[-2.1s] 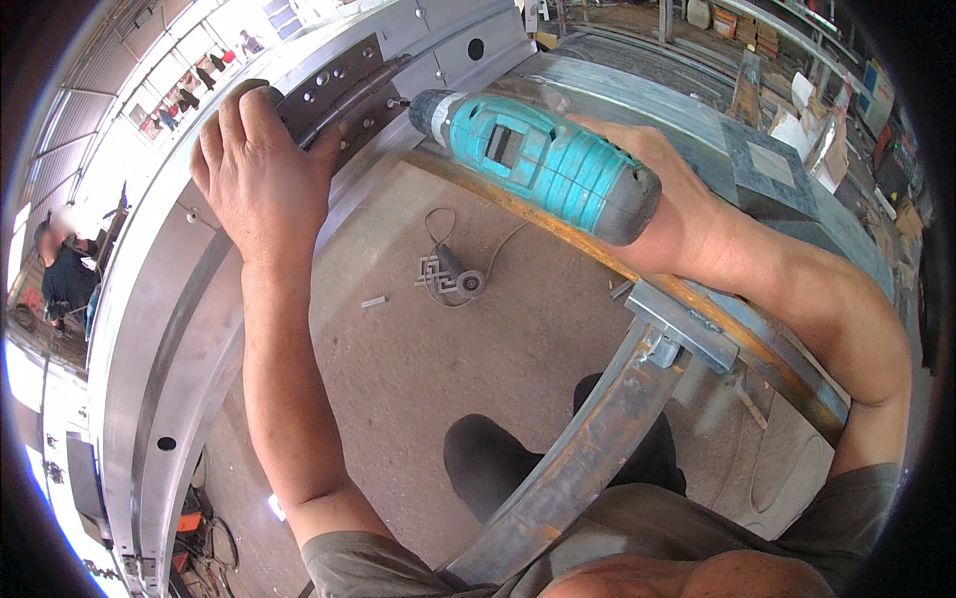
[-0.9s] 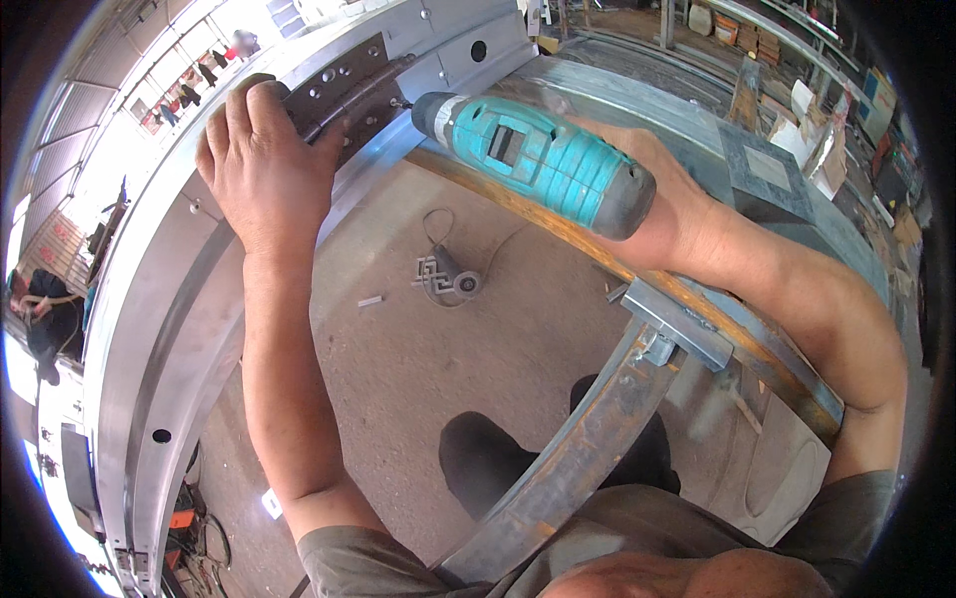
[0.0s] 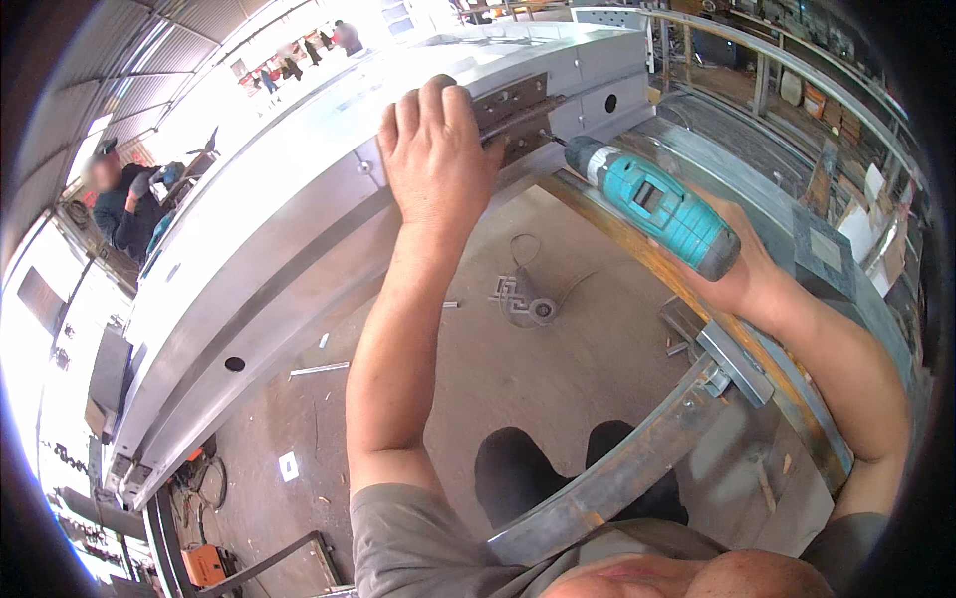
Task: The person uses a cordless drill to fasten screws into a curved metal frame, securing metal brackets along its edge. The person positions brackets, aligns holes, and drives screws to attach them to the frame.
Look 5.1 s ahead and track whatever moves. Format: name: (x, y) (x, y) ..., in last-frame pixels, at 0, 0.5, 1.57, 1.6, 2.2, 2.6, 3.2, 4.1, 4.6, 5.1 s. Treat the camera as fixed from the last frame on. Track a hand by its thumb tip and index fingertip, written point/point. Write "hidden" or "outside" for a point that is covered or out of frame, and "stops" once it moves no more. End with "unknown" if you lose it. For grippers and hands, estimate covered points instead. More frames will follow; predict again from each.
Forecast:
teal cordless drill: (657, 202) (657, 204) (664, 199) (664, 197) (661, 199) (657, 202) (661, 199) (656, 206) (659, 233) (659, 226)
right hand: (658, 239)/(651, 202) (661, 240)/(658, 206) (660, 236)/(655, 211) (663, 238)/(657, 213) (660, 240)/(656, 211) (658, 241)/(657, 206) (655, 238)/(652, 210) (658, 246)/(657, 213) (687, 251)/(674, 199) (688, 216)/(677, 184)

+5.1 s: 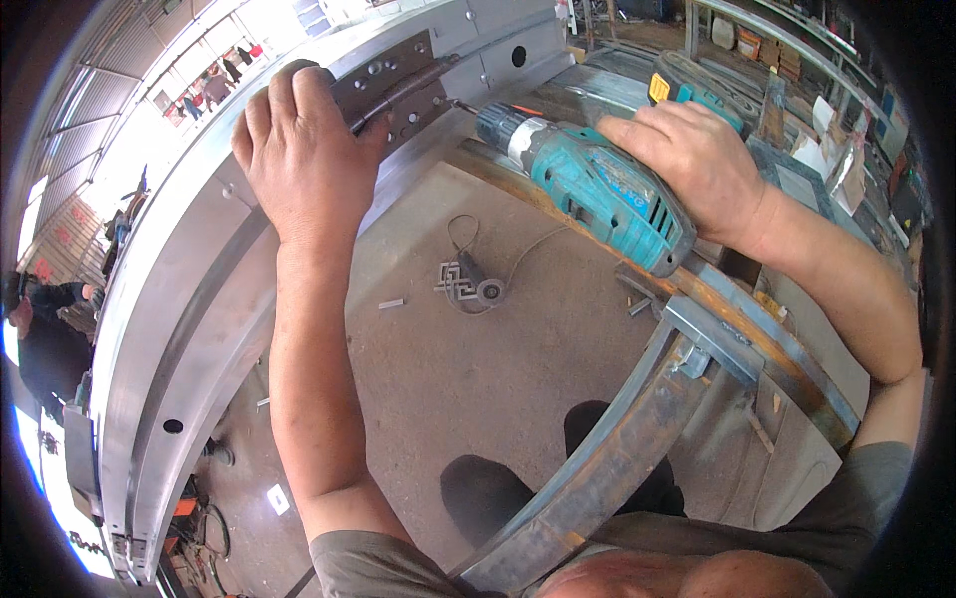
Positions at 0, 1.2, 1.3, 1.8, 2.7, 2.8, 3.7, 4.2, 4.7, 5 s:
teal cordless drill: (595, 184) (579, 190) (577, 190) (575, 190) (565, 198) (567, 199) (566, 198) (564, 196) (571, 189) (574, 186)
left hand: (368, 114)/(322, 78) (364, 117)/(311, 78) (363, 118)/(312, 77) (363, 119)/(309, 78) (360, 120)/(302, 74) (358, 119)/(303, 73) stops
right hand: (630, 167)/(609, 130) (616, 185)/(598, 139) (616, 187)/(597, 137) (621, 177)/(595, 145) (615, 161)/(602, 143) (614, 161)/(601, 143) (615, 164)/(600, 142) (610, 178)/(595, 140) stops

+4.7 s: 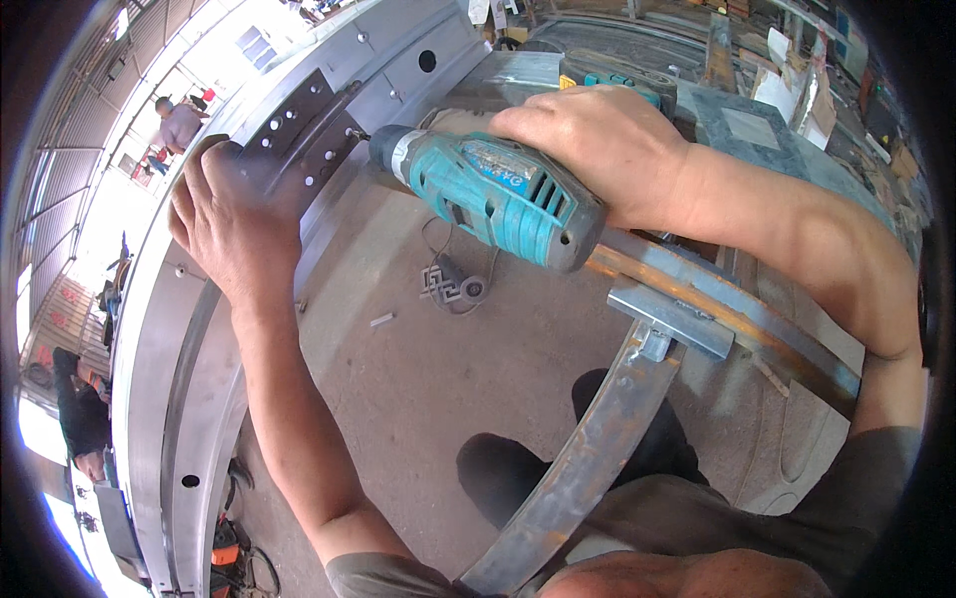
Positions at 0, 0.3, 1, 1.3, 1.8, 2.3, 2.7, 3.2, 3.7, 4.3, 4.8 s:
teal cordless drill: (493, 190) (494, 187) (473, 253) (470, 253) (464, 253) (460, 251) (467, 233) (486, 209) (485, 204) (485, 202) (496, 193)
dark metal hinge with screw holes: (305, 142) (305, 141) (285, 161) (280, 163) (276, 163) (282, 159) (286, 157) (301, 147) stops
small metal screw: (353, 133) (353, 128) (371, 138) hidden hidden hidden (370, 124) (356, 126) (349, 131) stops
left hand: (287, 171)/(226, 143) (288, 172)/(226, 143) (279, 177)/(215, 155) (279, 176)/(213, 156) (278, 181)/(213, 160) (280, 179)/(218, 161) (284, 182)/(222, 159) (287, 175)/(226, 153) (291, 172)/(231, 147) stops
right hand: (537, 170)/(505, 136) (534, 176)/(505, 136) (514, 181)/(509, 168) (507, 184)/(506, 169) (499, 188)/(501, 177) (506, 185)/(505, 172) (519, 170)/(508, 157) (533, 157)/(505, 134) (530, 166)/(506, 130) (538, 149)/(514, 139) (543, 184)/(508, 136)

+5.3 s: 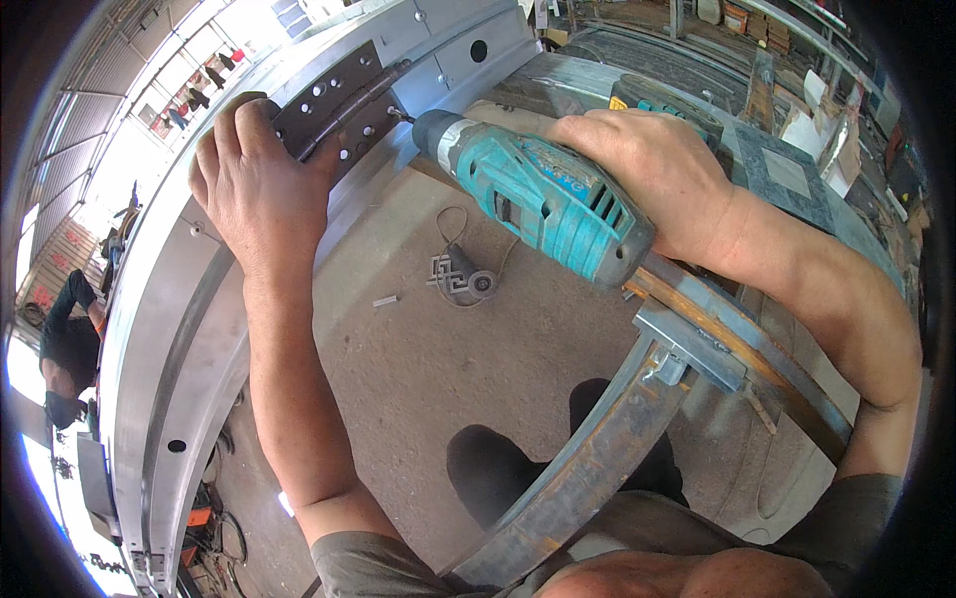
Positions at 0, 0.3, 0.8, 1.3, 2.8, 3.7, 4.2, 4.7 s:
teal cordless drill: (541, 191) (544, 190) (543, 194) (544, 189) (550, 189) (549, 189) (540, 196) (594, 256)
small metal screw: (394, 112) (394, 111) (394, 112) (393, 110) (392, 113) (394, 114) (393, 111) (414, 93)
left hand: (320, 137)/(264, 105) (321, 138)/(267, 107) (323, 137)/(267, 107) (322, 137)/(266, 105) (321, 132)/(265, 107) (322, 132)/(267, 107) (321, 139)/(262, 103) (327, 167)/(276, 134)
right hand: (579, 190)/(558, 144) (588, 199)/(559, 137) (582, 196)/(557, 135) (583, 198)/(554, 135) (584, 199)/(554, 145) (588, 191)/(556, 142) (583, 194)/(551, 136) (656, 249)/(626, 146)

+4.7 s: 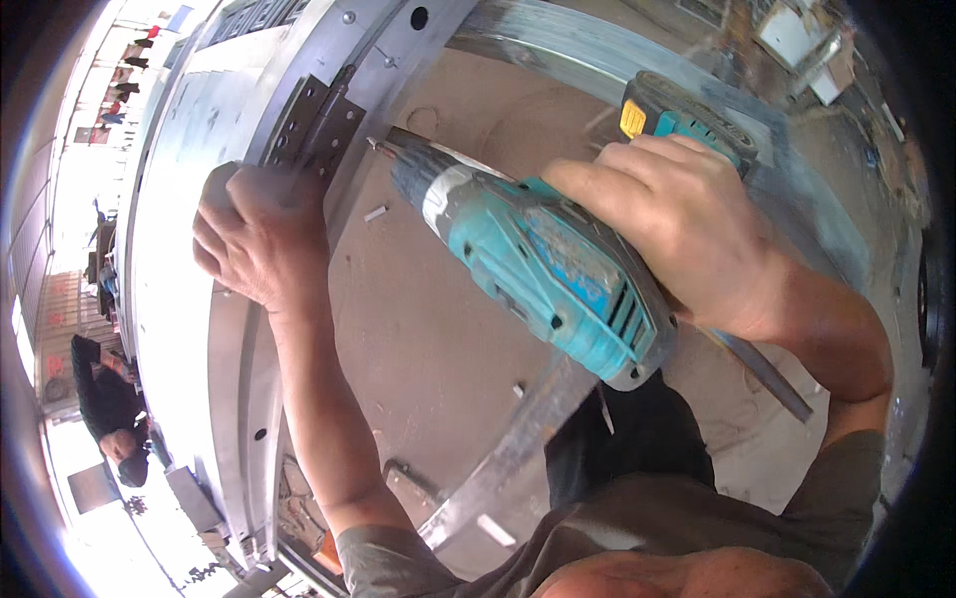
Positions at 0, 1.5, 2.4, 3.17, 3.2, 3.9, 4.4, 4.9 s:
teal cordless drill: (545, 266) (468, 278) (449, 260) (441, 256) (442, 255) (451, 253) (455, 251) (472, 244)
dark metal hinge with screw holes: (311, 138) (267, 165) (263, 168) (270, 172) stops
small metal screw: (373, 142) (376, 134) (387, 127) (362, 129) (363, 129) (363, 122) (362, 119) (356, 121)
left hand: (304, 176)/(248, 173) (285, 177)/(215, 184) (276, 181)/(217, 186) (280, 186)/(227, 184) (280, 187)/(227, 184) (284, 188)/(226, 186) (283, 188)/(224, 182) (284, 200)/(234, 209)
right hand: (597, 246)/(572, 171) (424, 316)/(402, 310) (416, 299)/(402, 264) (399, 296)/(387, 282) (400, 295)/(388, 280) (405, 290)/(400, 277) (405, 288)/(400, 281) (422, 288)/(413, 275)

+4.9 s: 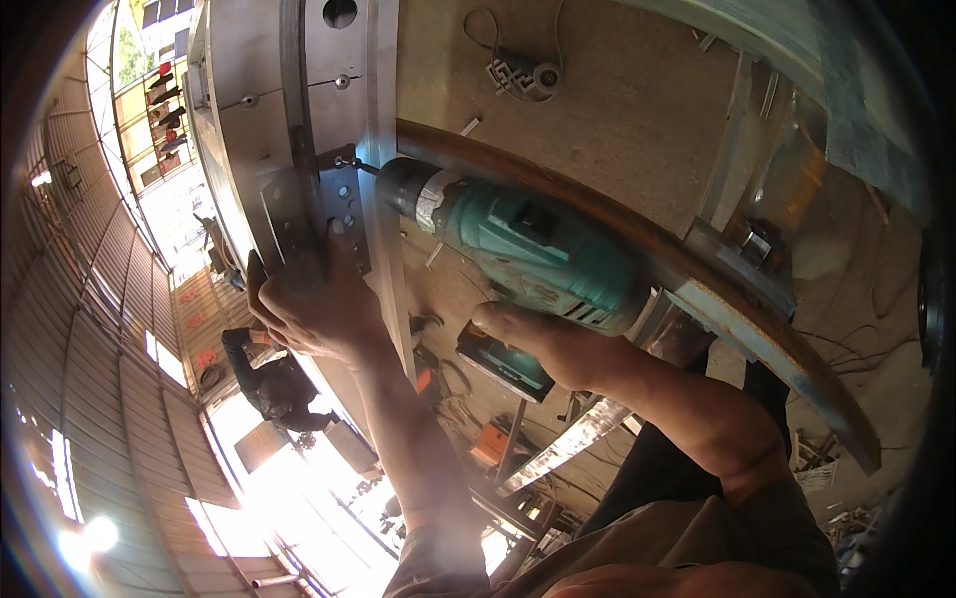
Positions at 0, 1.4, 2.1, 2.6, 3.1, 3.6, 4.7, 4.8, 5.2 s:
teal cordless drill: (526, 245) (531, 243) (532, 254) (526, 257) (527, 259) (520, 264) (514, 276) (517, 274) (570, 296)
dark metal hinge with screw holes: (314, 220) (320, 220) (321, 217) (321, 216) (320, 215) (318, 214) (317, 216) (320, 215) (333, 208)
small metal screw: (344, 163) (347, 163) (344, 163) (343, 163) (344, 162) (343, 164) (346, 168) (347, 166) (379, 180)
right hand: (473, 320)/(468, 296) (487, 320)/(479, 290) (488, 325)/(484, 294) (482, 327)/(482, 296) (483, 332)/(483, 301) (478, 341)/(482, 308) (469, 346)/(475, 317) (469, 341)/(476, 313) (502, 390)/(509, 359)

